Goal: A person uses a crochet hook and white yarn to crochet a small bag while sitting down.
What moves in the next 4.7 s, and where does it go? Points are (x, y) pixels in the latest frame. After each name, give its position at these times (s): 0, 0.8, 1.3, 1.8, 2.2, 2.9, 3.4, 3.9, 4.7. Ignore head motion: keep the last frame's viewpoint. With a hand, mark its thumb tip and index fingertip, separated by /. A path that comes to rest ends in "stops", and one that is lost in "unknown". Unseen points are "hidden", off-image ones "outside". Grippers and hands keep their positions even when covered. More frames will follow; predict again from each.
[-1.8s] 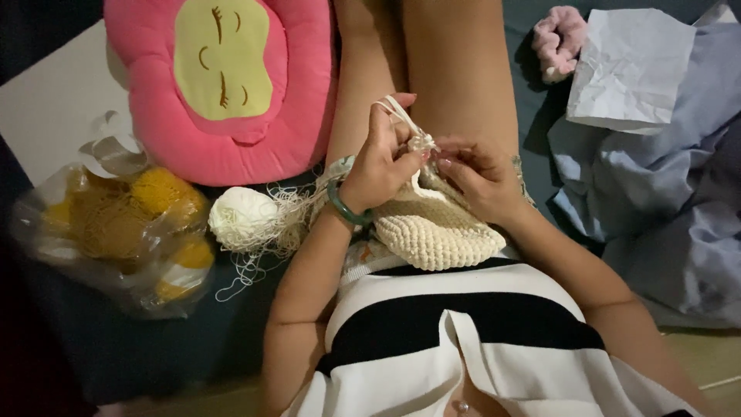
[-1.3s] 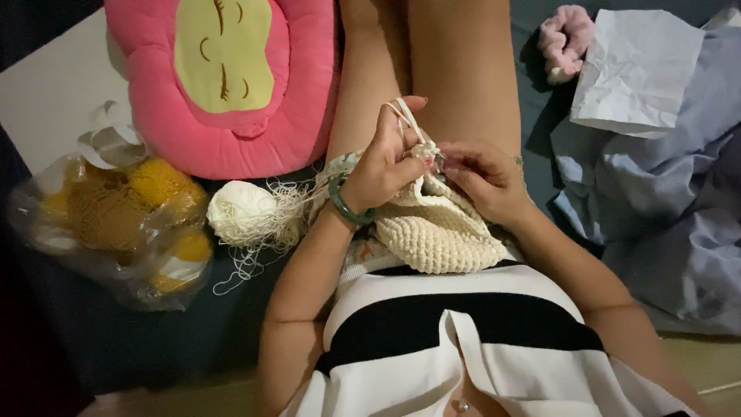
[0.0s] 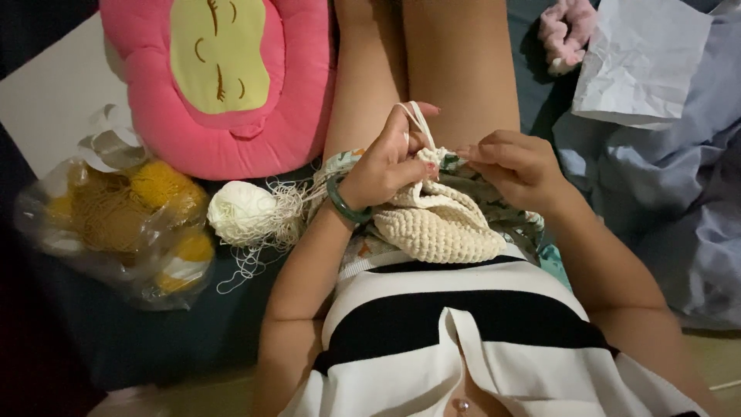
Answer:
cream crocheted bag: (438, 225) (438, 222) (440, 225) (440, 228) (443, 228) (439, 196) (456, 186) (451, 179) (446, 195)
pink-handled crochet hook: (459, 154) (460, 150) (466, 154) (473, 162) (462, 152) (450, 129) (470, 115) (462, 98) (460, 111)
left hand: (434, 163)/(438, 106) (433, 161)/(440, 111) (434, 162)/(448, 117) (433, 165)/(452, 137) (438, 162)/(442, 116) (387, 124)/(374, 112) (452, 130)/(458, 83) (405, 118)/(430, 112) (446, 126)/(453, 82)
right hand: (469, 158)/(458, 151) (484, 151)/(469, 154) (481, 163)/(471, 153) (489, 165)/(475, 161) (464, 159)/(447, 135) (447, 148)/(433, 124) (472, 129)/(460, 106) (467, 111)/(463, 94) (467, 123)/(466, 107)

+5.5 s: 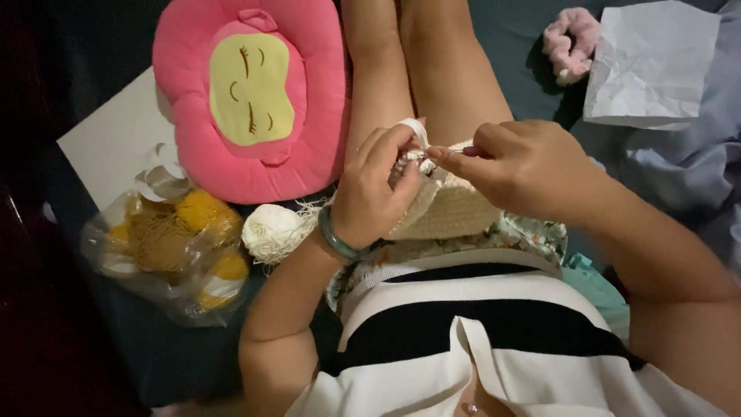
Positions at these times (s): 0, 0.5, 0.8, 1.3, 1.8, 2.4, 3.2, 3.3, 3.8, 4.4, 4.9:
cream crocheted bag: (446, 206) (453, 126) (451, 127) (442, 125) (439, 127) (437, 130) (463, 174) (469, 170) (505, 147) (467, 190) (466, 198)
pink-handled crochet hook: (454, 152) (460, 162) (450, 166) (431, 173) (443, 174) (436, 164) (457, 163) (463, 161) (461, 152) (473, 156) (483, 180)
left hand: (417, 157)/(420, 131) (418, 161)/(421, 143) (426, 169)/(418, 145) (416, 172)/(396, 148) (418, 175)/(404, 141) (411, 167)/(416, 148) (444, 174)/(450, 150) (449, 166)/(453, 153) (443, 154)/(437, 106) (445, 166)/(451, 120) (451, 188)/(469, 158)
right hand: (466, 149)/(436, 151) (476, 158)/(430, 156) (464, 181)/(437, 163) (431, 180)/(424, 164) (444, 178)/(432, 164) (459, 179)/(432, 158) (476, 177)/(452, 154) (473, 171)/(460, 156) (469, 159)/(471, 145) (491, 165)/(482, 158) (506, 181)/(496, 174)

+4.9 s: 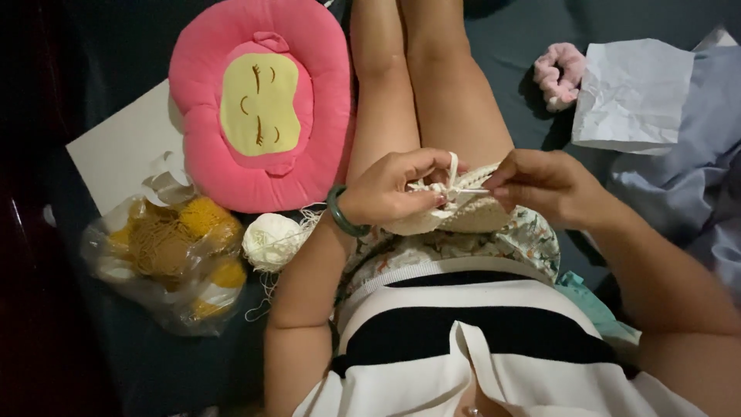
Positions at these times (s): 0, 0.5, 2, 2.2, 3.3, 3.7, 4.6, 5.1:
cream crocheted bag: (461, 205) (460, 205) (422, 167) (418, 153) (407, 153) (407, 150) (414, 164) (443, 184)
pink-handled crochet hook: (477, 191) (467, 181) (462, 190) (467, 199) (448, 180) stops
left hand: (447, 196)/(464, 169) (436, 196)/(454, 166) (430, 204)/(437, 165) (430, 206)/(433, 176) (431, 188)/(419, 173) (438, 188)/(419, 166) (418, 195)/(421, 171) (434, 196)/(447, 167)
right hand: (498, 192)/(489, 186) (494, 184)/(474, 182) (483, 197)/(454, 194) (490, 202)/(454, 204) (456, 199)/(438, 175) (451, 192)/(444, 177) (471, 199)/(443, 185) (477, 205)/(454, 169)

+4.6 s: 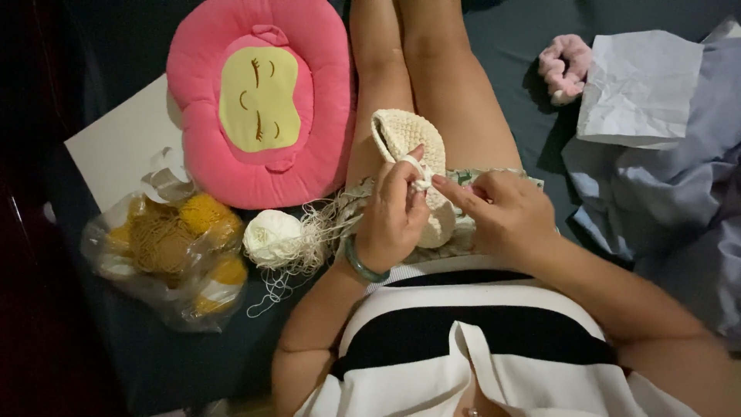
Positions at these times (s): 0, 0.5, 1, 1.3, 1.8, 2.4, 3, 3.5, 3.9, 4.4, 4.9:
cream crocheted bag: (417, 162) (446, 183) (452, 172) (451, 184) (456, 203) (415, 204) (418, 154) (408, 151) (413, 163) (412, 158) (413, 164)
pink-handled crochet hook: (452, 185) (452, 182) (452, 177) (476, 181) (487, 203) (434, 177) (497, 180) (487, 188) (465, 180) stops
left hand: (421, 194)/(424, 170) (437, 196)/(451, 166) (446, 194)/(437, 141) (440, 197)/(446, 141) (438, 215)/(468, 183) (425, 217)/(419, 157) (462, 193)/(458, 153) (453, 189)/(447, 166) (456, 187)/(434, 162) (458, 182)/(436, 157) (445, 191)/(430, 146)
right hand: (474, 198)/(446, 183) (480, 204)/(457, 167) (476, 189)/(462, 178) (500, 185)/(480, 178) (509, 198)/(500, 198) (453, 196)/(426, 170) (537, 175)/(476, 182) (523, 208)/(463, 189) (478, 202)/(463, 191) (475, 190)/(466, 186) (486, 197)/(461, 186)

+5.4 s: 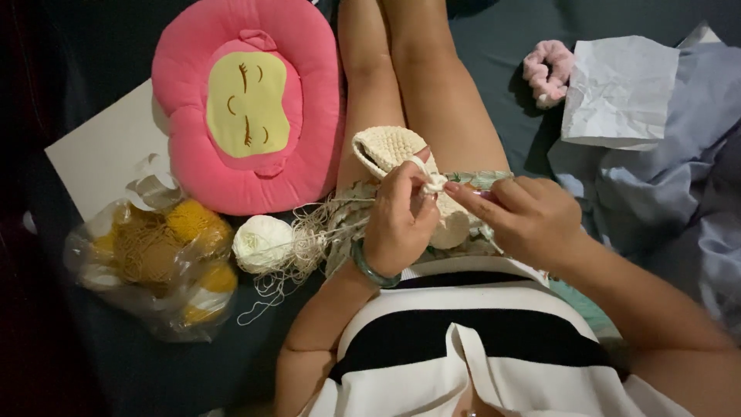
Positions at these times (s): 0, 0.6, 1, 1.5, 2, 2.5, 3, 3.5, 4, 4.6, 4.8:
cream crocheted bag: (405, 168) (411, 157) (428, 173) (412, 218) (415, 220) (412, 219) (424, 198) (408, 188) (458, 159) (450, 178) (450, 179)
pink-handled crochet hook: (469, 191) (476, 184) (467, 179) (483, 193) (485, 192) (486, 198) (422, 161) (441, 173) (525, 132) (510, 128) (501, 125)
left hand: (433, 193)/(430, 165) (460, 189)/(456, 164) (453, 193)/(460, 143) (442, 198)/(461, 162) (444, 207)/(461, 174) (437, 214)/(458, 188) (417, 181)/(409, 129) (421, 187)/(424, 142) (480, 156)/(486, 117) (430, 170)/(461, 109) (414, 185)/(436, 114)
right hand: (497, 201)/(450, 192) (477, 195)/(472, 168) (493, 187)/(476, 176) (501, 185)/(495, 182) (525, 183)/(497, 183) (514, 197)/(502, 197) (456, 171)/(427, 152) (458, 180)/(435, 163) (531, 147)/(519, 120) (488, 160)/(494, 135) (483, 154)/(480, 130)

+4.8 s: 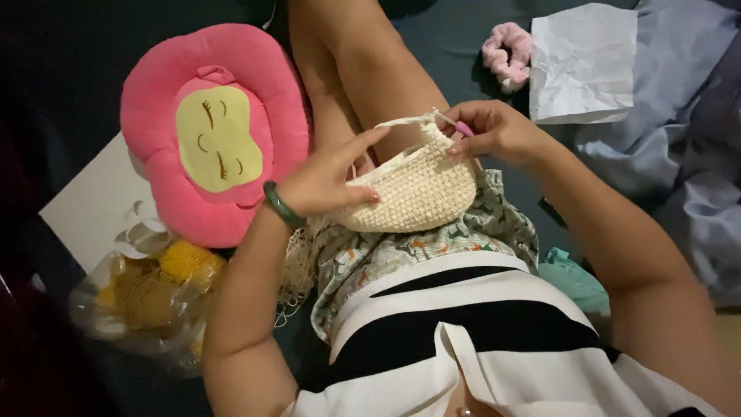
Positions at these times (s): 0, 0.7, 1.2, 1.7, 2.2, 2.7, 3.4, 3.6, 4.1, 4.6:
cream crocheted bag: (415, 188) (396, 205) (403, 205) (386, 175) (391, 173) (400, 181) (398, 180) (396, 187) (396, 199) (395, 209)
pink-handled crochet hook: (457, 125) (427, 149) (443, 150) (443, 109) (434, 102) (428, 109) (433, 114) (429, 125) (447, 148) (449, 165)
left hand: (378, 200)/(388, 127) (368, 238)/(376, 198) (367, 237)/(371, 209) (331, 163)/(341, 141) (359, 132)/(353, 109) (403, 134)/(397, 102) (418, 141)/(409, 106) (432, 150)/(414, 112) (441, 171)/(442, 122) (442, 182)/(443, 173)
right hand: (444, 157)/(437, 133) (429, 182)/(414, 159) (441, 180)/(426, 162) (439, 144)/(424, 124) (425, 130)/(412, 93) (438, 117)/(418, 99) (443, 122)/(423, 99) (436, 134)/(413, 118) (465, 150)/(441, 145) (483, 161)/(452, 166)

